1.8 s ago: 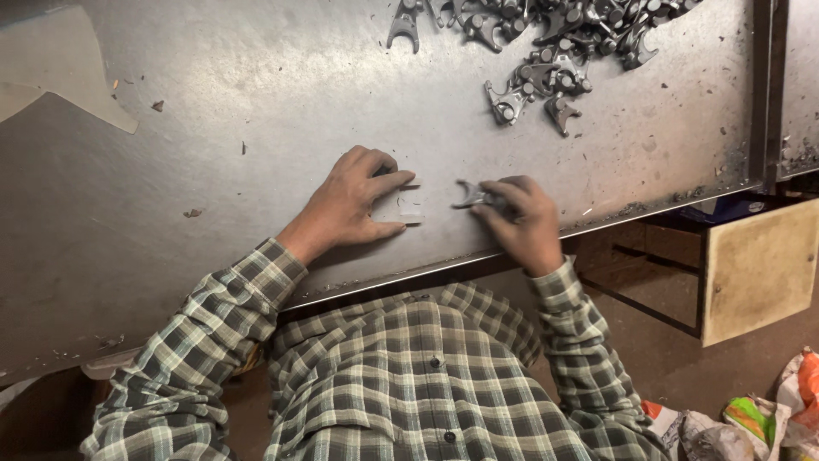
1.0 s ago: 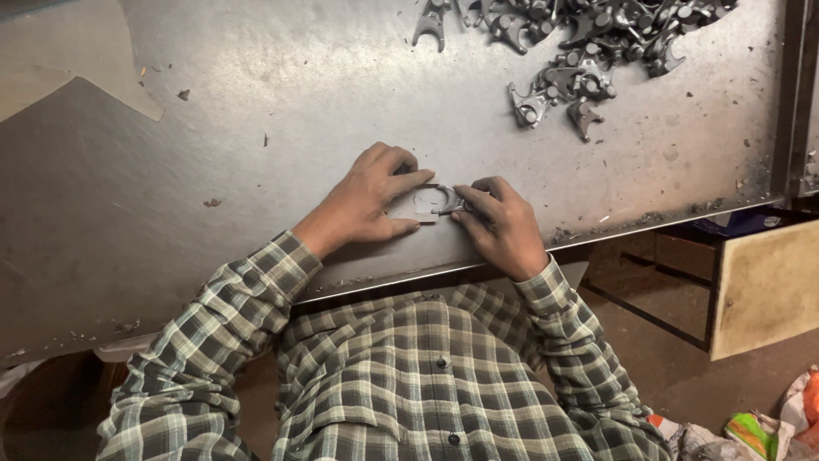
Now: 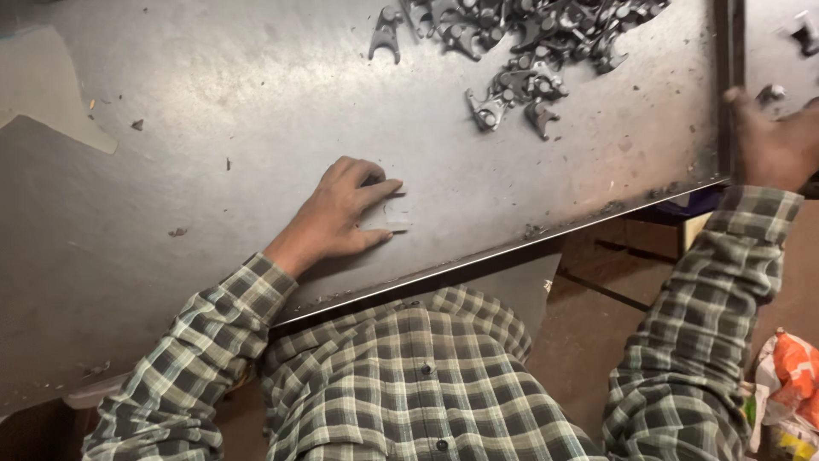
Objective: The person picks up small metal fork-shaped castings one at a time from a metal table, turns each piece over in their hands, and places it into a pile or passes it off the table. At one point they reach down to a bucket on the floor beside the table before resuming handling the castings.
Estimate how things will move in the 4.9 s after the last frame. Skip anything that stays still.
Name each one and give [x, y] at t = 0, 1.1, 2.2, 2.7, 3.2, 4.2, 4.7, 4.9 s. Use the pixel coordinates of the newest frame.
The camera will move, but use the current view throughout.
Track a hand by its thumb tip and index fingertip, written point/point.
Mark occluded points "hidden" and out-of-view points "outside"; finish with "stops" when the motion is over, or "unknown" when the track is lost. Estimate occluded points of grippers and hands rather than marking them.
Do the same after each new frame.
flat notched metal gauge plate: [381, 213] [370, 215] [336, 224] [343, 224] [345, 224] [362, 222] stops
bright metal fork casting: [485, 111] [449, 170] [444, 182] stops
dark metal fork casting: hidden [458, 157] [467, 181] stops
left hand: [388, 240]/[398, 185] [370, 239]/[379, 188] [344, 246]/[344, 195] [349, 246]/[351, 195] [350, 245]/[352, 194] [367, 241]/[371, 190] stops
right hand: [723, 84]/[800, 67] [445, 189]/[440, 175] outside unknown

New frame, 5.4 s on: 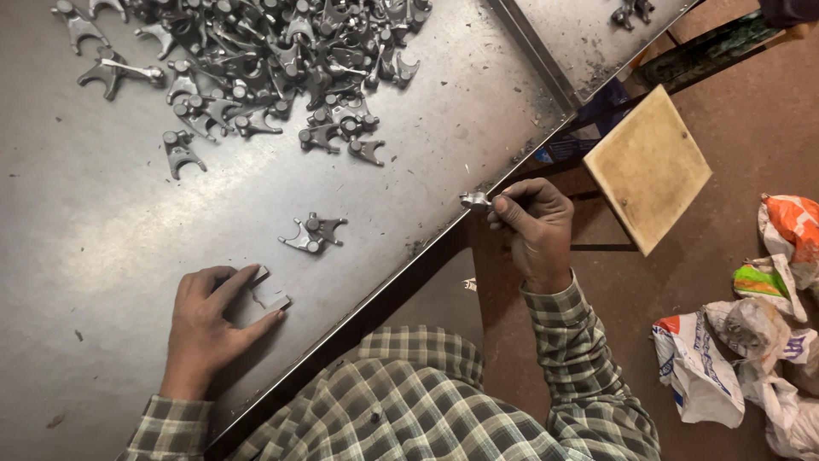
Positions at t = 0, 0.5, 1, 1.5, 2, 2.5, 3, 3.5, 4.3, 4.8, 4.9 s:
left hand: [277, 315]/[254, 271] [372, 340]/[360, 298] [363, 346]/[350, 315] [358, 345]/[342, 314] [324, 332]/[312, 310] [159, 405]/[157, 412] outside outside outside [259, 376]/[221, 329] [277, 346]/[242, 285]
right hand: [500, 199]/[507, 194] [406, 301]/[414, 286] [383, 326]/[393, 313] [384, 320]/[374, 309] [369, 313]/[362, 285] [327, 280]/[321, 265] [333, 271]/[328, 258] [340, 270]/[338, 260] [333, 274]/[330, 261] [332, 195]/[329, 171] [327, 176]/[325, 151]

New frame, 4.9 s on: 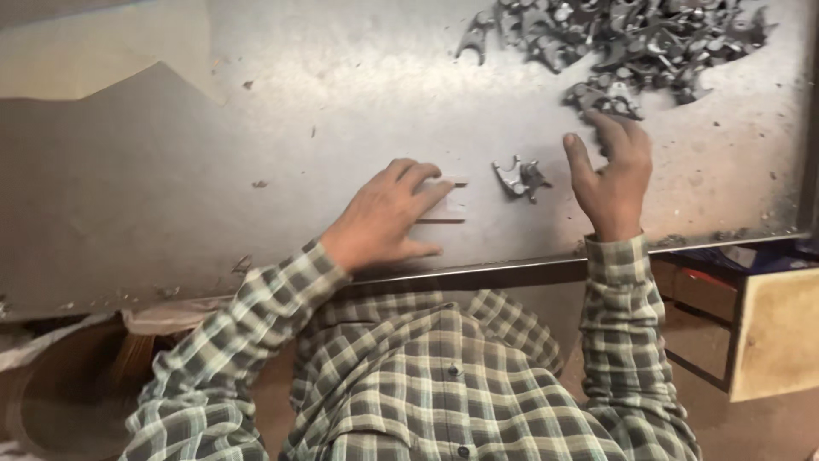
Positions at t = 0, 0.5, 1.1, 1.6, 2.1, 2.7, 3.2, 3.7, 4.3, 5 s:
bright metal fork casting: [512, 178] [516, 201] [484, 207] [488, 211] [663, 212] hidden hidden hidden hidden hidden
dark metal fork casting: [534, 178] [534, 178] [534, 178] [534, 178] [534, 178] [523, 209] [490, 202] [478, 204] hidden hidden
brownish metal fork casting: [611, 140] [611, 140] [611, 140] [611, 140] [611, 140] [611, 140] [611, 140] [611, 140] [548, 177] [480, 203]
left hand: [432, 250]/[444, 184] [442, 231]/[450, 177] [442, 230]/[456, 178] [438, 231]/[453, 179] [435, 228]/[449, 178] [438, 228]/[451, 177] stops
right hand: [563, 143]/[579, 122] [517, 214]/[522, 196] [494, 220]/[488, 205] [505, 232]/[493, 216] [629, 199]/[661, 176] [511, 204]/[532, 187] [494, 214]/[501, 192] [495, 214]/[500, 194] [550, 184]/[551, 161] [485, 216]/[490, 192]

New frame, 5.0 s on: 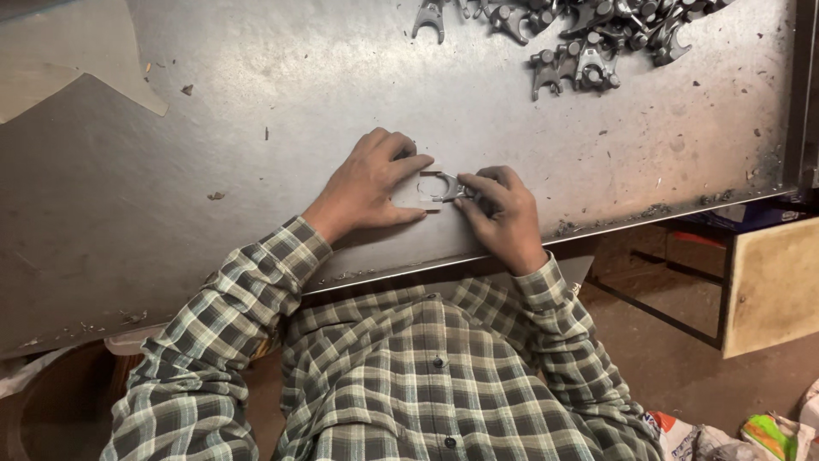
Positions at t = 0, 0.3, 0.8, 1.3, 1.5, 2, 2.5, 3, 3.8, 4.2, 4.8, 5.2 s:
metal fork casting: [545, 74] [545, 74] [547, 76] [500, 174] [469, 185] [470, 181] hidden hidden hidden hidden hidden hidden
grey metal fork casting: [430, 15] [430, 15] [430, 15] [430, 15] [430, 15] [430, 15] [430, 15] [478, 123] [460, 186] [455, 187] [470, 193] hidden
right hand: [461, 200]/[464, 175] [475, 198]/[477, 172] [567, 77]/[543, 59] [506, 188]/[509, 163] [479, 197]/[481, 172] [484, 192]/[481, 167] [464, 15]/outside [487, 138]/[490, 117] [470, 201]/[473, 177] [471, 204]/[470, 177] [497, 208]/[493, 179] [737, 66]/outside

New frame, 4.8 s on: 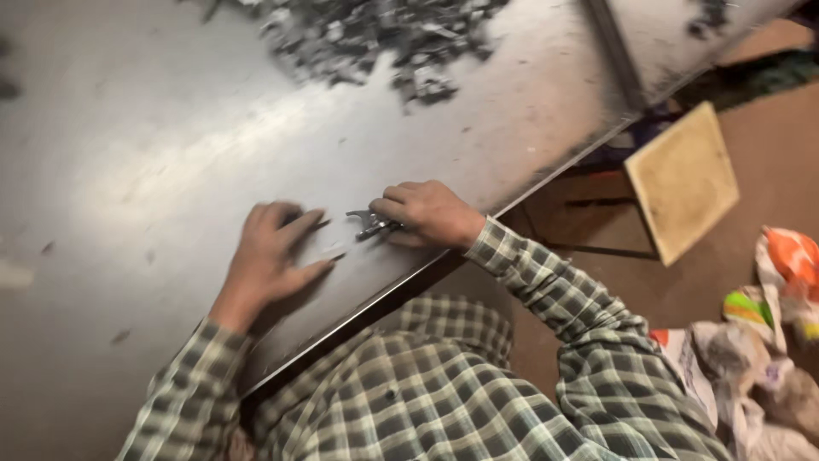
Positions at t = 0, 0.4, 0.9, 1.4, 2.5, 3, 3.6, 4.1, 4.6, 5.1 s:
metal fork casting: hidden hidden hidden hidden [415, 188] [367, 236] [351, 234] [379, 219] [420, 208] hidden
metal fork casting: hidden hidden hidden hidden [409, 171] [388, 194] [388, 194] [390, 193] [391, 193] [368, 223]
right hand: [402, 226]/[387, 203] [536, 38]/outside outside [355, 155]/[354, 134] [426, 171]/[400, 162] [382, 240]/[379, 217] [360, 242]/[355, 218] [382, 227]/[376, 203] [387, 208]/[385, 183] [375, 231]/[375, 208]

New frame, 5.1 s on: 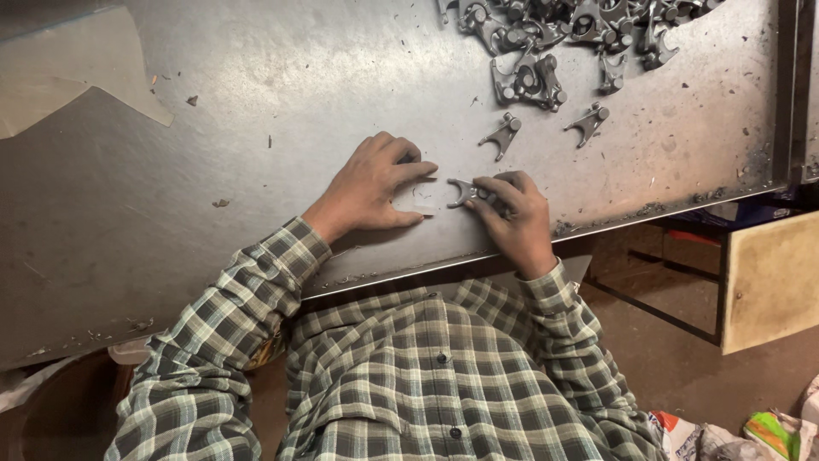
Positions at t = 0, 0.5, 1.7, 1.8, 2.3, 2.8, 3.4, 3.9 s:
metal fork casting: [467, 192] [446, 192] hidden hidden hidden hidden hidden hidden
metal fork casting: [503, 136] [503, 136] [478, 182] [465, 186] [445, 192] hidden hidden hidden
metal fork casting: [589, 124] [589, 124] [589, 124] [589, 124] [589, 124] [589, 124] [548, 177] [483, 193]
right hand: [470, 202]/[479, 180] [450, 201]/[458, 177] [483, 192]/[486, 168] [471, 197]/[474, 174] [454, 203]/[451, 176] [572, 170]/[579, 154] [548, 178]/[559, 157] [485, 205]/[488, 183]

